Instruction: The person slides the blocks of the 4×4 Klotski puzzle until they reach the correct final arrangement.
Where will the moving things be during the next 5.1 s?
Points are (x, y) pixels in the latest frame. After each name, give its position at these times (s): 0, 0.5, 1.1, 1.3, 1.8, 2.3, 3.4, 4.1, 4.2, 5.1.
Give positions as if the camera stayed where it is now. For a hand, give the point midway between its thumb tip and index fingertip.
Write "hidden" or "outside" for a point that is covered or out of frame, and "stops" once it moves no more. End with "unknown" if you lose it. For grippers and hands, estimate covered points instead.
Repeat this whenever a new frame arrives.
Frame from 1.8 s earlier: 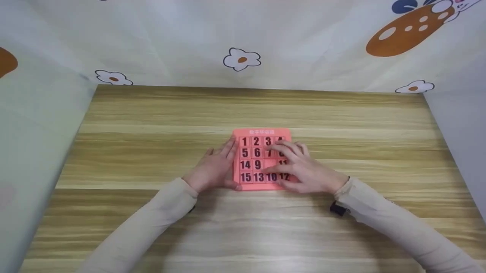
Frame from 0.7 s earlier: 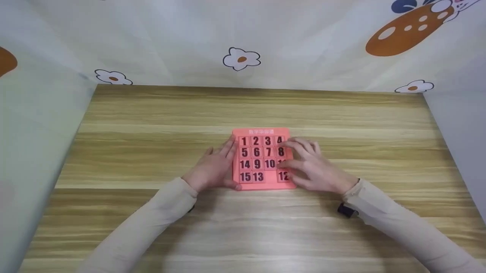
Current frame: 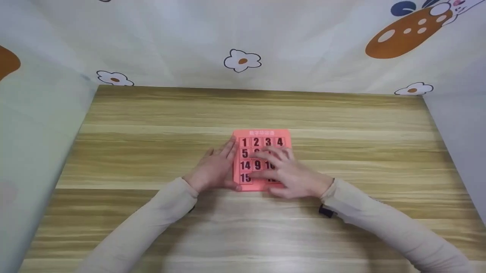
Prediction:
pink number 9 tile: (257, 165) (257, 165) (257, 165) (257, 165) (257, 165) (258, 165) (271, 165) stops
pink number 10 tile: (270, 165) (270, 165) (270, 165) (270, 165) (271, 165) (271, 178) stops
pink number 13 tile: (272, 179) (272, 178) (272, 178) (268, 178) (258, 178) (258, 178) (258, 178) (258, 178) (258, 178) (245, 178)
pink number 15 tile: (245, 178) (245, 178) (245, 178) (245, 178) (245, 178) (245, 178) (245, 178) (245, 166) stops
right hand: (255, 183) (250, 188) (266, 182) (271, 185) (266, 174) (258, 175) (251, 186) (261, 184) (260, 185) (250, 177)

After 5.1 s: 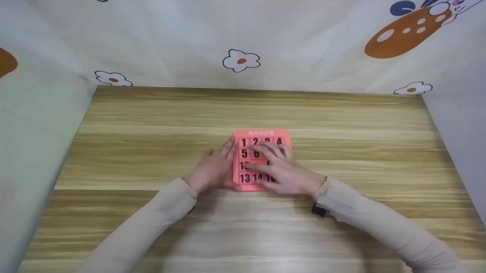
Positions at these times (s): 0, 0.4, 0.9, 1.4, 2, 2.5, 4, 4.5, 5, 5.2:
pink number 9 tile: (270, 165) (270, 165) (270, 165) (270, 165) hidden hidden (262, 165) (257, 165) stops
pink number 10 tile: (270, 179) (270, 179) (270, 179) (270, 179) (270, 179) (270, 179) (270, 179) (271, 177) (269, 165) (269, 165)
pink number 15 tile: (245, 166) (257, 166) (257, 166) (257, 166) (257, 166) (257, 166) (244, 166) stops
right hand: (249, 177) (264, 172) (266, 173) (265, 175) (262, 175) (262, 175) (268, 174) (275, 184) (278, 174) (284, 174)

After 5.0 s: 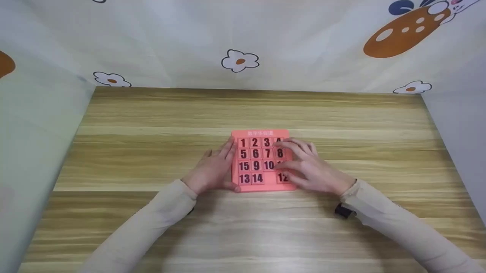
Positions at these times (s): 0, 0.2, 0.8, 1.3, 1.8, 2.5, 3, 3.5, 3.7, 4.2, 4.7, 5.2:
pink number 9 tile: (257, 166) (257, 166) (257, 166) (257, 166) (257, 166) (257, 166) (257, 166) (257, 166) (257, 166) (244, 167) stops
pink number 10 tile: (269, 165) (269, 165) (269, 165) (269, 165) (269, 165) (269, 165) (269, 165) (269, 165) (269, 165) (269, 165) (257, 166) (257, 166)
pink number 13 tile: (245, 179) (245, 179) (245, 179) (245, 179) (245, 179) (245, 179) (253, 179) (257, 179) stops
pink number 14 tile: (257, 178) (257, 178) (257, 178) (257, 178) (257, 178) (269, 179) stops
pink number 15 tile: (244, 166) (244, 166) (244, 166) (244, 166) (244, 166) (244, 166) (244, 166) (245, 173) (245, 179) stops
right hand: (277, 174) (284, 174) (287, 178) (285, 181) (263, 184) (269, 181) (254, 188) (246, 181) (253, 184) (256, 175) (261, 178) (278, 175)

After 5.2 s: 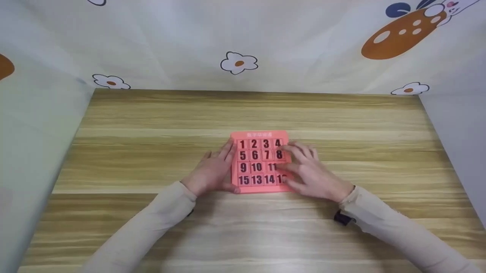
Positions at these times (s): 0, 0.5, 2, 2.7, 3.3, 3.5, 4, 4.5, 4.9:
pink number 9 tile: (244, 168) (244, 168) (244, 168) (244, 168) (243, 169) (244, 180) stops
pink number 10 tile: (256, 168) (256, 168) (256, 168) (256, 168) (256, 168) (256, 168) (243, 168) stops
pink number 12 tile: (282, 179) (280, 166) stops
pink number 13 tile: (257, 180) (257, 180) (269, 180) stops
pink number 15 tile: (244, 180) (244, 180) (244, 180) (244, 181) (257, 180) stops
right hand: (278, 176) (285, 179) (265, 187) (249, 190) (244, 183) (249, 187) (251, 180) (271, 175) (274, 177)

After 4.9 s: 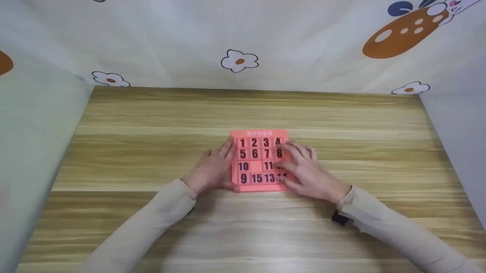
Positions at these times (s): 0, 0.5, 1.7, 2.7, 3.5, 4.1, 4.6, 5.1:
pink number 11 tile: (268, 166) (268, 166) (268, 166) (264, 166) (256, 166) stops
pink number 12 tile: (280, 166) (280, 166) (280, 166) (280, 166) (280, 166) (268, 166) stops
pink number 14 tile: (282, 177) (282, 177) (282, 177) (282, 177) (282, 177) (282, 177) (280, 166) (280, 165)
right hand: (273, 176) (270, 179) (265, 184) (267, 177) (278, 171) (277, 179) (279, 180) (274, 187)

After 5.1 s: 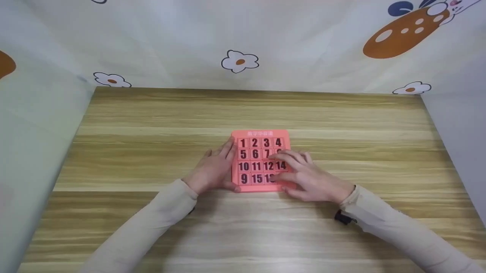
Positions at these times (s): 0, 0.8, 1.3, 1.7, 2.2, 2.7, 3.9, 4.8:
pink number 11 tile: (256, 166) (256, 166) (257, 167) (257, 179) stops
pink number 12 tile: (268, 166) (268, 166) (268, 166) (269, 166) (256, 167) stops
pink number 13 tile: (270, 178) (277, 179) (282, 179) (282, 179) (282, 179) (283, 178) (280, 166) (270, 166)
pink number 14 tile: (281, 166) (281, 166) (281, 166) (281, 166) (281, 166) (269, 174) stops
pink number 15 tile: (257, 179) (257, 179) (274, 178) stops
right hand: (274, 187) (262, 188) (260, 177) (267, 179) (278, 170) (283, 185) (277, 180) (277, 181)

